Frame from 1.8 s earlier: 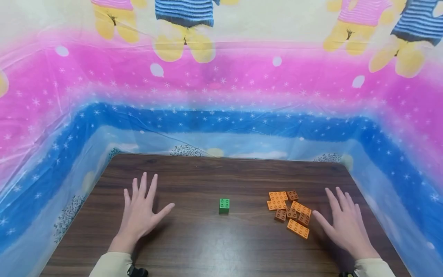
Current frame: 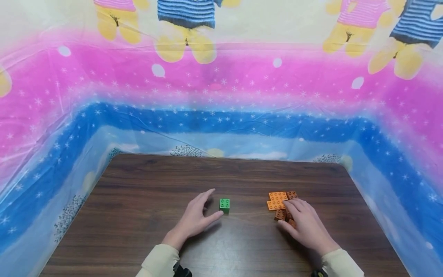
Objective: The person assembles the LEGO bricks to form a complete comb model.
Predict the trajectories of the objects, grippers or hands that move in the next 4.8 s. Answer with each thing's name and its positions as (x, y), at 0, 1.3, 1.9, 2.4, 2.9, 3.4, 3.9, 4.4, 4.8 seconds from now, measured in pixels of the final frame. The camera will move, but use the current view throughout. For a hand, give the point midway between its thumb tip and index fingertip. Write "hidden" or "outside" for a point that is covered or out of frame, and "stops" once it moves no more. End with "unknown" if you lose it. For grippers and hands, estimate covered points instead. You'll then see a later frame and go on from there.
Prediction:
brown square brick: (280, 215) (279, 214) (274, 208) (268, 207) (258, 206) (249, 203) (242, 201) (236, 201) (229, 200)
right hand: (273, 208) (270, 212) (266, 205) (260, 203) (252, 202) (244, 199) (237, 197) (231, 197) (225, 197)

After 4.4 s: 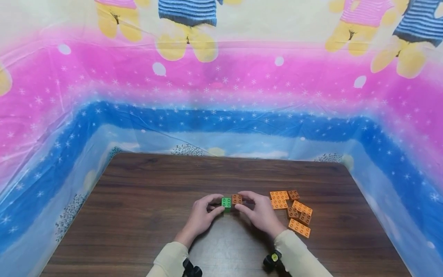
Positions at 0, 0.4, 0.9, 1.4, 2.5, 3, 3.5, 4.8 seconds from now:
brown square brick: (237, 200) (230, 199) (228, 200) stops
right hand: (232, 196) (226, 196) stops

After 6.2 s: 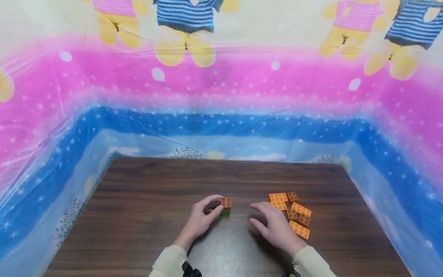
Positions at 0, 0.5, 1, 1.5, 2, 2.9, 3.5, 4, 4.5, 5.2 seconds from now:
orange rectangular plate: (300, 229) (300, 229) (300, 229) (300, 229) (298, 230) (297, 230) (291, 225) (281, 217) (269, 210) (253, 203)
right hand: (243, 209) (263, 217) (279, 222) (286, 224) (288, 226) (287, 227) (282, 219) (273, 212) (263, 206) (246, 201)

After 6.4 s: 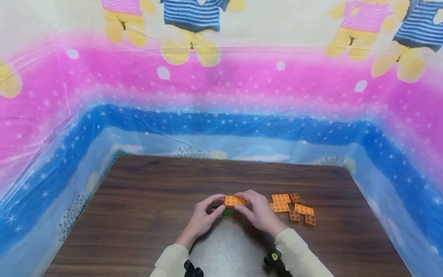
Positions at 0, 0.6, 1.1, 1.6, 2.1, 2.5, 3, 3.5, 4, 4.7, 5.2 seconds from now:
right hand: (229, 198) (228, 198) (228, 198) (228, 198) (227, 198) (227, 198) (227, 198) (227, 198) (228, 198) (256, 205) (278, 209)

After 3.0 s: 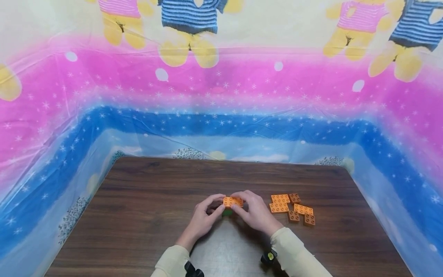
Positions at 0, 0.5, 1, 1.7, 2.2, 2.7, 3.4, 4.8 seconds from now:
right hand: (226, 198) (226, 198) (227, 199) (255, 205) (277, 209) (282, 213) (282, 215) (278, 215)

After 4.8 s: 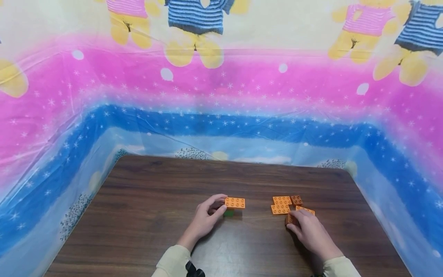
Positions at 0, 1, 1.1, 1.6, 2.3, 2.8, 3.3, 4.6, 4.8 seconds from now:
brown square brick: (291, 219) (284, 214) (283, 213) (278, 211) (270, 205) (266, 203) (256, 200) (234, 199) (233, 199)
right hand: (280, 216) (274, 210) (273, 209) (269, 205) (260, 202) (257, 199) (248, 197) (229, 196) (228, 196)

